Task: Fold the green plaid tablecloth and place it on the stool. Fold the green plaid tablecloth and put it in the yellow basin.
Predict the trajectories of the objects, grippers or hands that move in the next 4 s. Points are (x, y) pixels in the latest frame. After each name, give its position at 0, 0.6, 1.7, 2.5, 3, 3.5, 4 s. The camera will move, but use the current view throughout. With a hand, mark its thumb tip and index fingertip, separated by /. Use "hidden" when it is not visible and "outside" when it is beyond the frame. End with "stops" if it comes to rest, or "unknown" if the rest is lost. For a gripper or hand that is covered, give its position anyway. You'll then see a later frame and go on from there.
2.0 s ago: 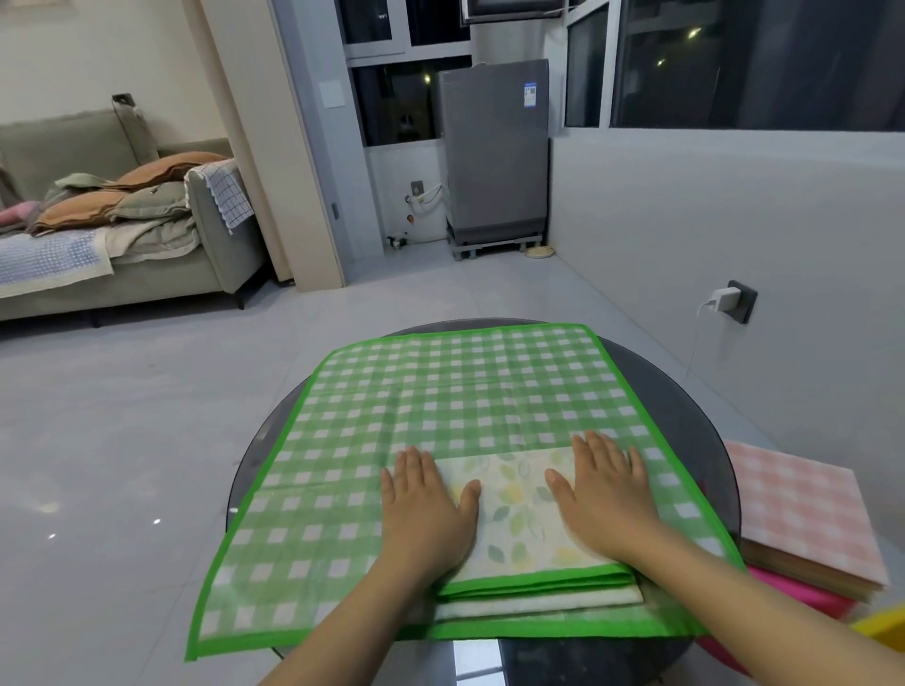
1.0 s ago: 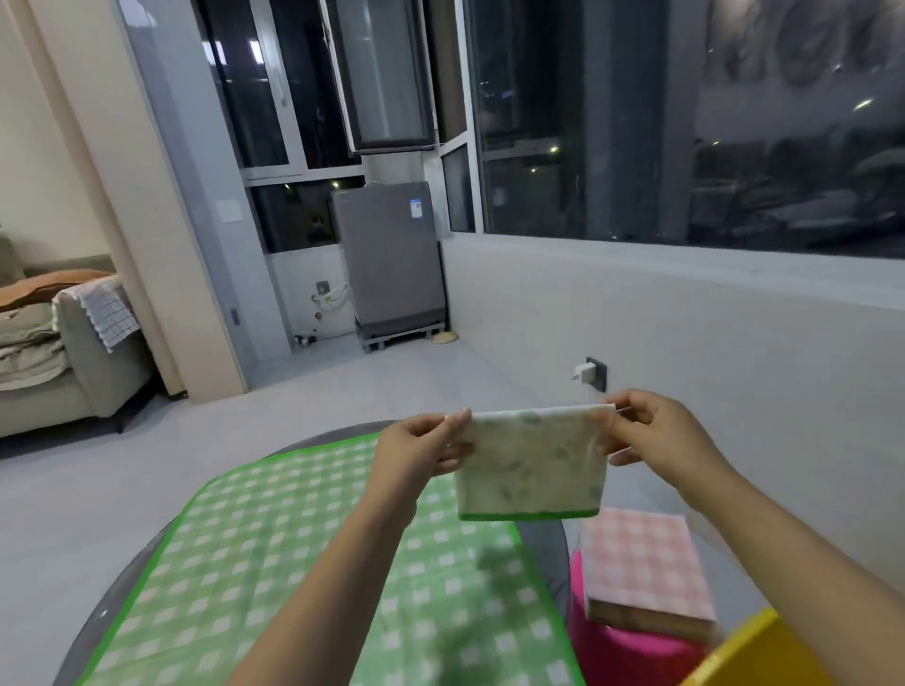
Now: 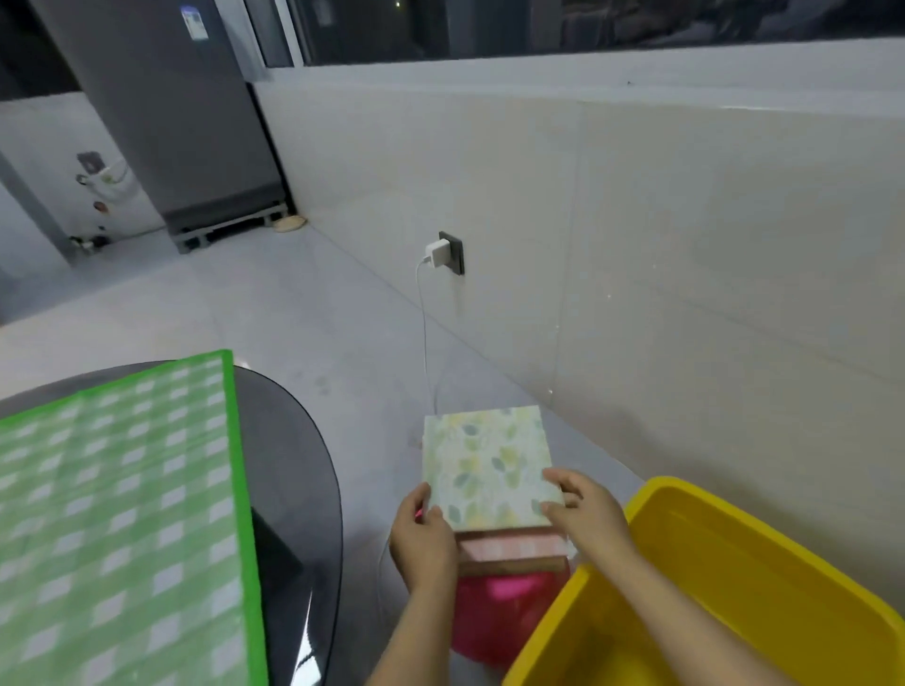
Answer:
green plaid tablecloth: (113, 523) (113, 523) (113, 523) (113, 523) (137, 566) (124, 518) (144, 555)
folded leaf-print tablecloth: (489, 468) (488, 490) (490, 481) stops
left hand: (431, 509)/(424, 487) (435, 540)/(426, 513) (391, 523)/(409, 482) outside outside outside unknown
right hand: (538, 508)/(540, 476) (536, 530)/(537, 500) (462, 484)/(439, 450) outside outside outside unknown

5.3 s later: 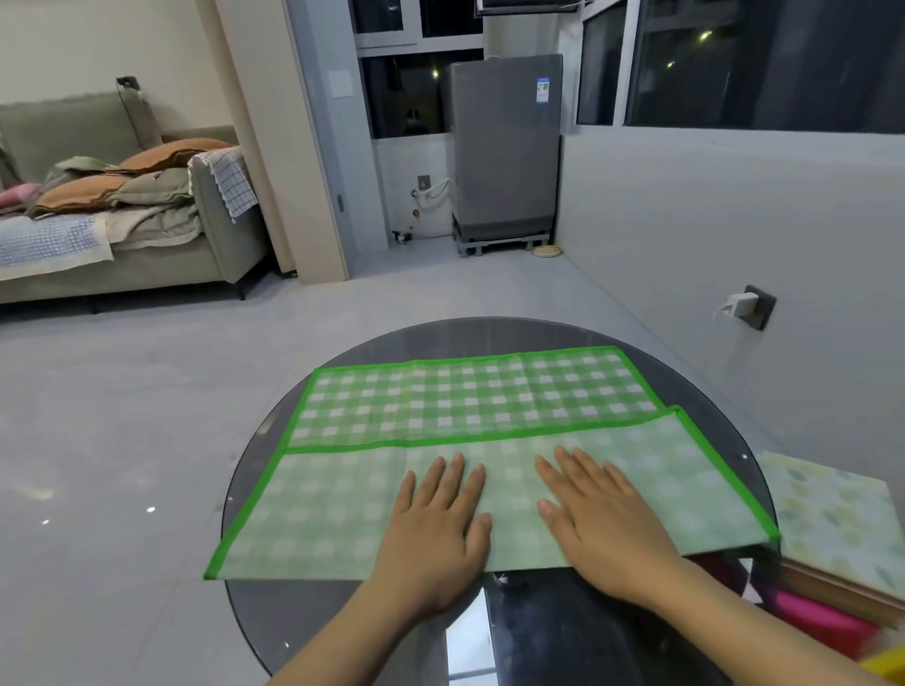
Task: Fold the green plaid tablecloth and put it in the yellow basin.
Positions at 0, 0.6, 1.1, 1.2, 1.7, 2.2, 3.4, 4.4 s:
green plaid tablecloth: (488, 453) (465, 460) (502, 457) (507, 456) (508, 457) (501, 498) (502, 521) (506, 512)
left hand: (485, 513)/(481, 451) (509, 517)/(490, 457) (418, 526)/(423, 466) (373, 531)/(384, 468) (383, 510)/(382, 468) (444, 377)/(443, 365) (458, 426)/(446, 423) (480, 591)/(461, 590)
right hand: (535, 490)/(536, 443) (593, 474)/(592, 426) (523, 500)/(517, 449) (520, 499)/(515, 448) (513, 484)/(508, 436) (496, 376)/(494, 355) (548, 422)/(561, 403) (568, 614)/(576, 579)

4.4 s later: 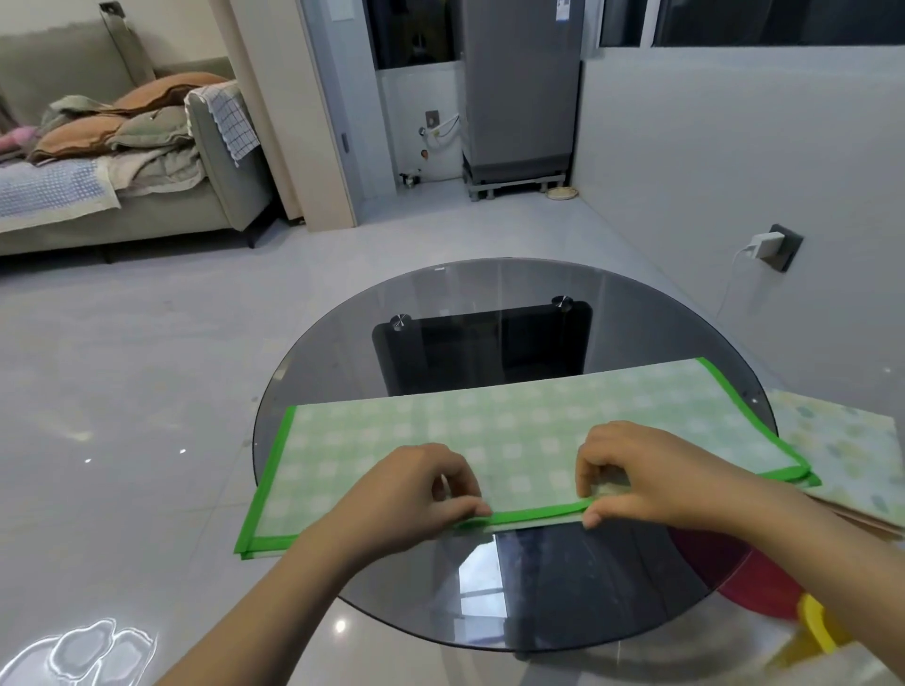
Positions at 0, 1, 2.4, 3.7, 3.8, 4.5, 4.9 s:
green plaid tablecloth: (516, 446) (509, 456) (532, 447) (518, 444) (526, 440) (603, 451) (605, 450)
left hand: (492, 504)/(474, 504) (507, 410)/(503, 367) (363, 420)/(358, 385) (316, 387)/(292, 352) (316, 366)/(299, 342) (529, 337)/(502, 333) (552, 382)/(528, 367)
right hand: (573, 524)/(581, 495) (552, 396)/(549, 357) (505, 405)/(498, 366) (417, 506)/(409, 418) (420, 506)/(411, 416) (569, 356)/(543, 367) (565, 433)/(563, 393)

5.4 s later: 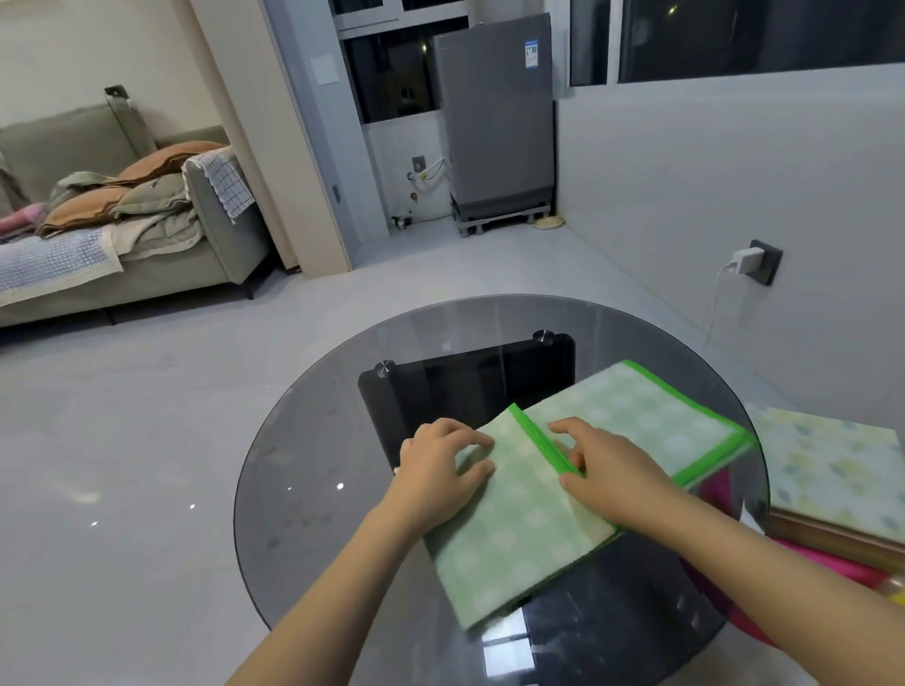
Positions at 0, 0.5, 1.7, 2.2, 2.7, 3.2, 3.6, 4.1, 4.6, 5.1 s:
green plaid tablecloth: (559, 481) (526, 461) (534, 458) (536, 461) (535, 447) (531, 442) (546, 493) stops
left hand: (494, 455)/(495, 436) (492, 500)/(470, 467) (504, 444)/(497, 447) (466, 406)/(451, 402) (458, 400)/(454, 409) (425, 390)/(456, 410) (436, 406)/(466, 433) (499, 437)/(501, 423) (515, 449)/(501, 410) (481, 439)/(457, 422)
right hand: (558, 466)/(542, 416) (532, 422)/(506, 410) (558, 440)/(552, 409) (579, 403)/(585, 409) (577, 393)/(583, 398) (602, 372)/(583, 394) (588, 399)/(580, 407) (566, 417)/(547, 397) (554, 438)/(555, 399) (578, 422)/(588, 399)

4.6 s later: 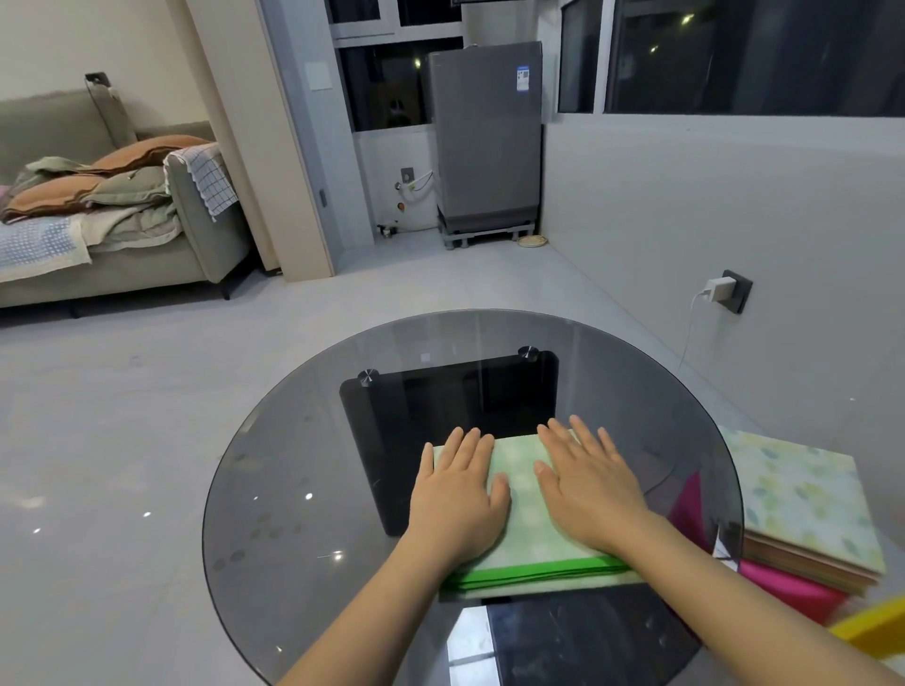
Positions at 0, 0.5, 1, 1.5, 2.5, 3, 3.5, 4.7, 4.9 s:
green plaid tablecloth: (526, 512) (529, 510) (558, 515) (833, 399) (812, 466) (795, 487) (786, 490) (842, 491) outside
stack of folded cloths with pink plaid one: (809, 566) (809, 566) (809, 566) (809, 566) (809, 566) (809, 566) (802, 555) (856, 563) outside
left hand: (500, 465)/(486, 424) (466, 454)/(441, 435) (484, 439)/(466, 435) (742, 335)/(732, 333) (752, 466)/(747, 447) (741, 500)/(735, 481) (740, 468)/(707, 476) (793, 455)/(741, 431) (887, 455)/(835, 398)
right hand: (538, 454)/(540, 415) (561, 439)/(572, 417) (597, 426)/(601, 422) outside (874, 518)/(882, 491) (859, 546)/(866, 512) (851, 491)/(851, 495) outside/(892, 522) outside

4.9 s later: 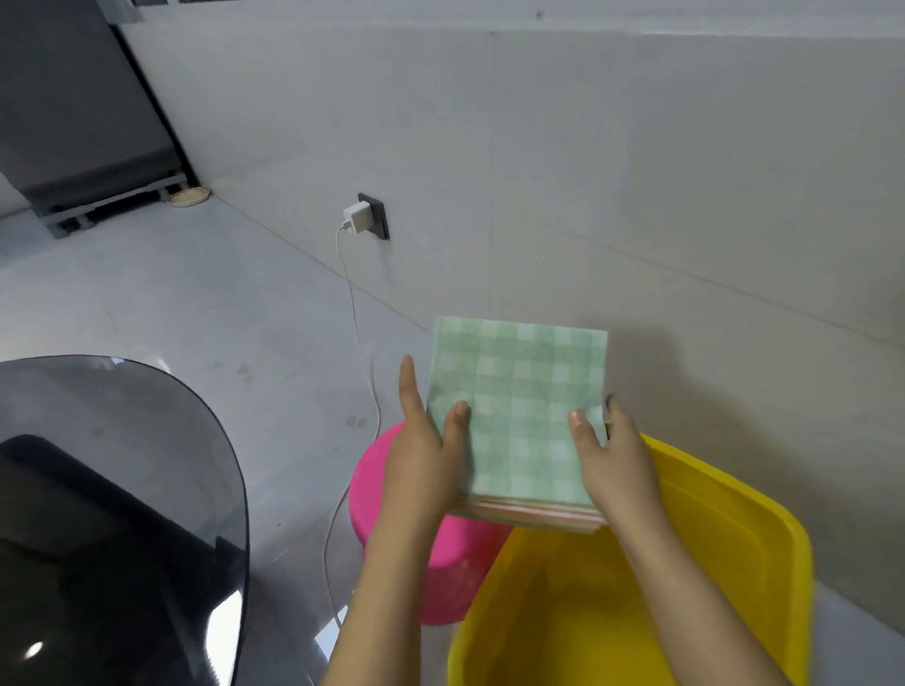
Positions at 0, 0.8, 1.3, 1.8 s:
green plaid tablecloth: (519, 410) (644, 589) (611, 611) (615, 620)
stack of folded cloths with pink plaid one: (526, 515) (631, 685) outside outside
left hand: (463, 401)/(410, 351) (620, 637)/(602, 506) (582, 662)/(573, 533) (570, 664)/(582, 542)
right hand: (572, 408)/(598, 387) (632, 632)/(728, 575) (589, 661)/(684, 596) (600, 673)/(672, 615)

